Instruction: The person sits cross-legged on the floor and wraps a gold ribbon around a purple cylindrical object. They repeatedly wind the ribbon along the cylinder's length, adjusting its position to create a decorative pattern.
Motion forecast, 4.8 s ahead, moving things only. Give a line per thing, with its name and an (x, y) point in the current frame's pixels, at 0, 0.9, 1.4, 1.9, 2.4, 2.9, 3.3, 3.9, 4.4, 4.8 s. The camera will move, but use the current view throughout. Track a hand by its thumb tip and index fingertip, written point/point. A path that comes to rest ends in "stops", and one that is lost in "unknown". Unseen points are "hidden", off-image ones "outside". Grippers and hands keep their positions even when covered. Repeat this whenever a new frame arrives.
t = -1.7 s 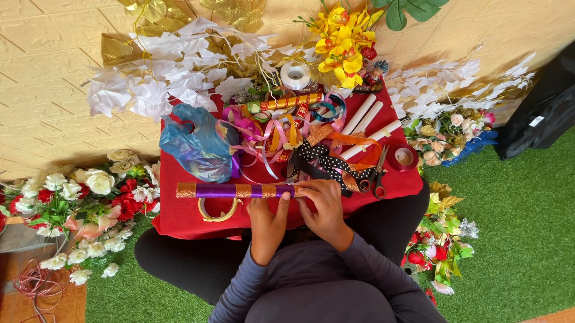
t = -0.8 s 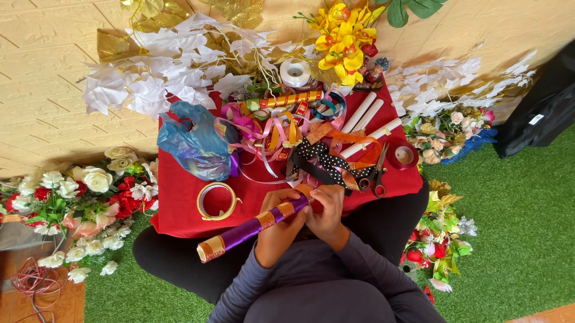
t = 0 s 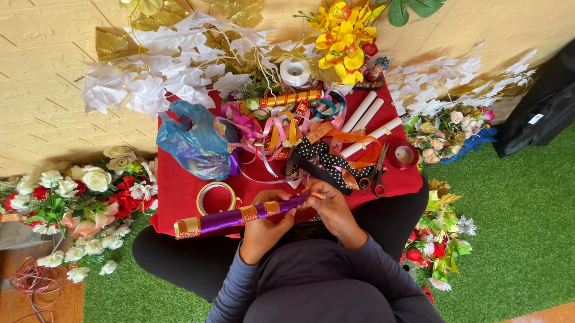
purple tube with gold bands: (249, 214) (253, 211) (253, 211) (254, 222) (257, 239) (264, 245) (259, 210) (260, 196) stops
short gold ribbon strip: (314, 196) (306, 207) (307, 208) (308, 212) (308, 208) (305, 198) stops
left hand: (294, 211)/(286, 200) (298, 215)/(293, 202) (302, 216)/(295, 206) (300, 223)/(297, 213) (300, 229)/(306, 226) (302, 222)/(307, 215) (297, 208)/(286, 192) (292, 193)/(288, 186) (300, 197)/(291, 186) (300, 200)/(284, 187)
right hand: (306, 201)/(311, 198) (301, 201)/(309, 203) (304, 204)/(311, 209) (303, 207)/(311, 206) (302, 219)/(305, 211) (305, 210)/(302, 202) (300, 202)/(307, 191) (297, 204)/(302, 201) (305, 199)/(304, 201) (304, 200)/(303, 200)

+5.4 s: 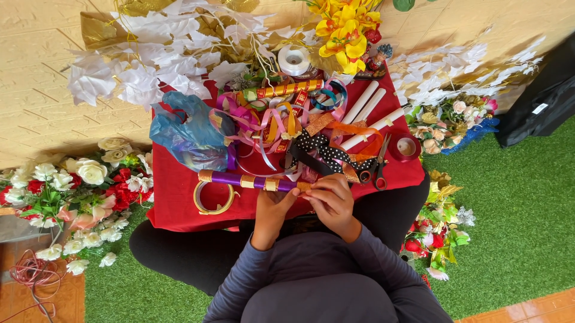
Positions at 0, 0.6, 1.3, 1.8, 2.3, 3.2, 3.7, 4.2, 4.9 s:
purple tube with gold bands: (259, 182) (258, 183) (258, 185) (261, 184) (265, 183) (263, 187) (263, 191) (261, 194) (265, 170)
left hand: (299, 189)/(284, 177) (299, 189)/(283, 176) (299, 190)/(283, 179) (301, 190)/(284, 179) (301, 191)/(288, 177) (307, 196)/(293, 182) (302, 197)/(289, 185) (297, 205)/(286, 190) (304, 195)/(299, 183)
right hand: (307, 194)/(305, 192) (308, 187)/(310, 186) (305, 185)/(309, 185) (304, 188)/(306, 186) (299, 192)/(303, 192) (306, 180)/(308, 185) (304, 186)/(306, 187) stops

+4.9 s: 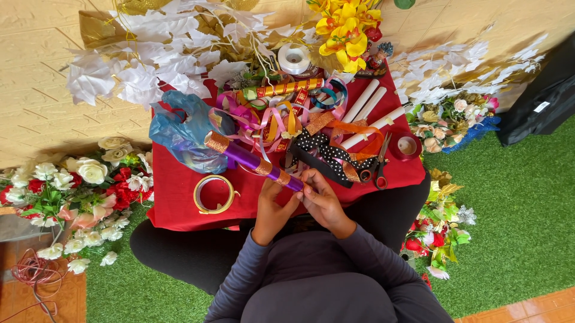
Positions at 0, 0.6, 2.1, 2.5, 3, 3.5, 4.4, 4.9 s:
purple tube with gold bands: (264, 168) (265, 174) (233, 177) (229, 180) (235, 179) (245, 178) stops
short gold ribbon strip: (307, 188) (307, 190) (272, 187) (276, 187) (286, 188) (289, 193) stops
left hand: (303, 193)/(298, 181) (301, 195)/(298, 182) (268, 194)/(260, 188) (268, 193)/(264, 187) (274, 193)/(272, 195) (284, 196)/(277, 196) stops
right hand: (305, 185)/(304, 180) (305, 188)/(306, 185) (367, 139)/(369, 139) (362, 139)/(363, 139) (301, 196)/(304, 193) (294, 195)/(291, 193) (290, 194)/(284, 181) (293, 195)/(285, 175)

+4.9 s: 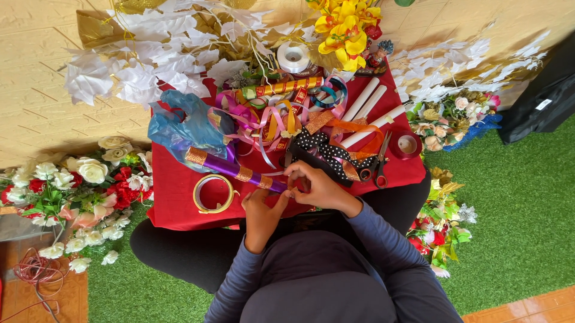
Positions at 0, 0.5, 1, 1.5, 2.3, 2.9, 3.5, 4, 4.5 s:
purple tube with gold bands: (247, 176) (247, 175) (249, 176) (249, 176) (236, 173) (256, 149) (263, 141) (242, 165) (243, 168)
left hand: (287, 195)/(278, 194) (288, 195)/(280, 194) (289, 199)/(282, 194) (292, 200)/(283, 198) (282, 192)/(272, 192) (289, 191)/(280, 182) (291, 190)/(282, 179) (290, 189)/(279, 185) (283, 189)/(274, 188)
right hand: (293, 194)/(285, 174) (294, 192)/(286, 173) (299, 184)/(293, 169) (296, 186)/(292, 171) (288, 200)/(289, 176) (295, 190)/(290, 177) (291, 191)/(292, 174) stops

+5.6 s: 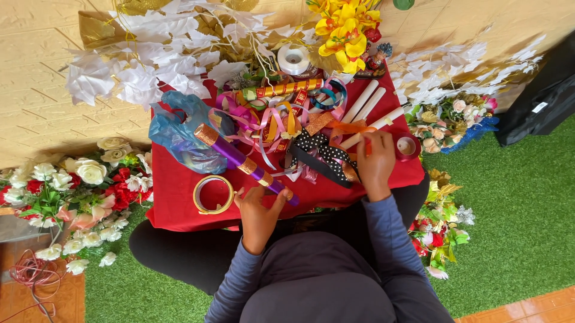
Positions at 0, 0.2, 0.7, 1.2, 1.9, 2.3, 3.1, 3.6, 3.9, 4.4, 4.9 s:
purple tube with gold bands: (249, 167) (251, 166) (253, 169) (254, 167) (264, 154) (277, 149) (282, 152) (284, 147) (286, 147) (283, 148) (269, 156)
short gold ribbon strip: (287, 194) (289, 193) (292, 192) (297, 193) (301, 190) (306, 193) (310, 197) (310, 191) (309, 189) stops
left hand: (285, 193)/(273, 194) (287, 192)/(275, 194) (288, 193)/(277, 193) (294, 193)/(292, 182) (305, 197)/(284, 169) (297, 194)/(289, 174) (290, 185)/(292, 177) (309, 197)/(297, 181) (308, 194)/(298, 181) (307, 193)/(304, 180) (308, 191)/(304, 184)
right hand: (364, 138)/(363, 137) (361, 136)/(362, 136) (345, 157)/(343, 150) (304, 201)/(297, 193) (309, 198)/(301, 188) (316, 197)/(301, 191) (315, 202)/(301, 198) (315, 198)/(306, 186) (315, 198)/(307, 186) (313, 198)/(306, 187) (317, 195)/(329, 182)

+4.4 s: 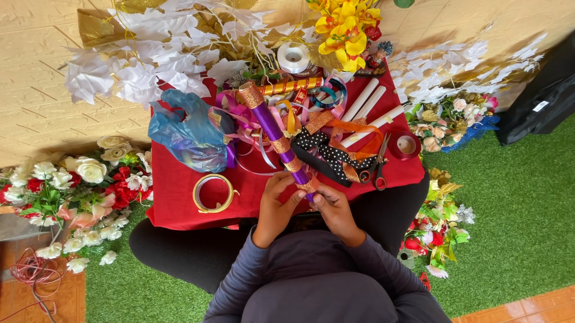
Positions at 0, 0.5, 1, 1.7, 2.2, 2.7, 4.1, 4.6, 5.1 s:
purple tube with gold bands: (281, 145) (268, 154) (279, 140) (290, 138) (286, 136) (282, 143) (280, 141) (286, 140) (278, 149)
right hand: (312, 195)/(305, 184) (316, 193)/(328, 180) (312, 196)/(314, 181) (310, 200)/(319, 178) (308, 200)/(312, 179) (311, 201)/(318, 184) (306, 201)/(307, 180) (301, 203)/(307, 180) (300, 204)/(305, 182)

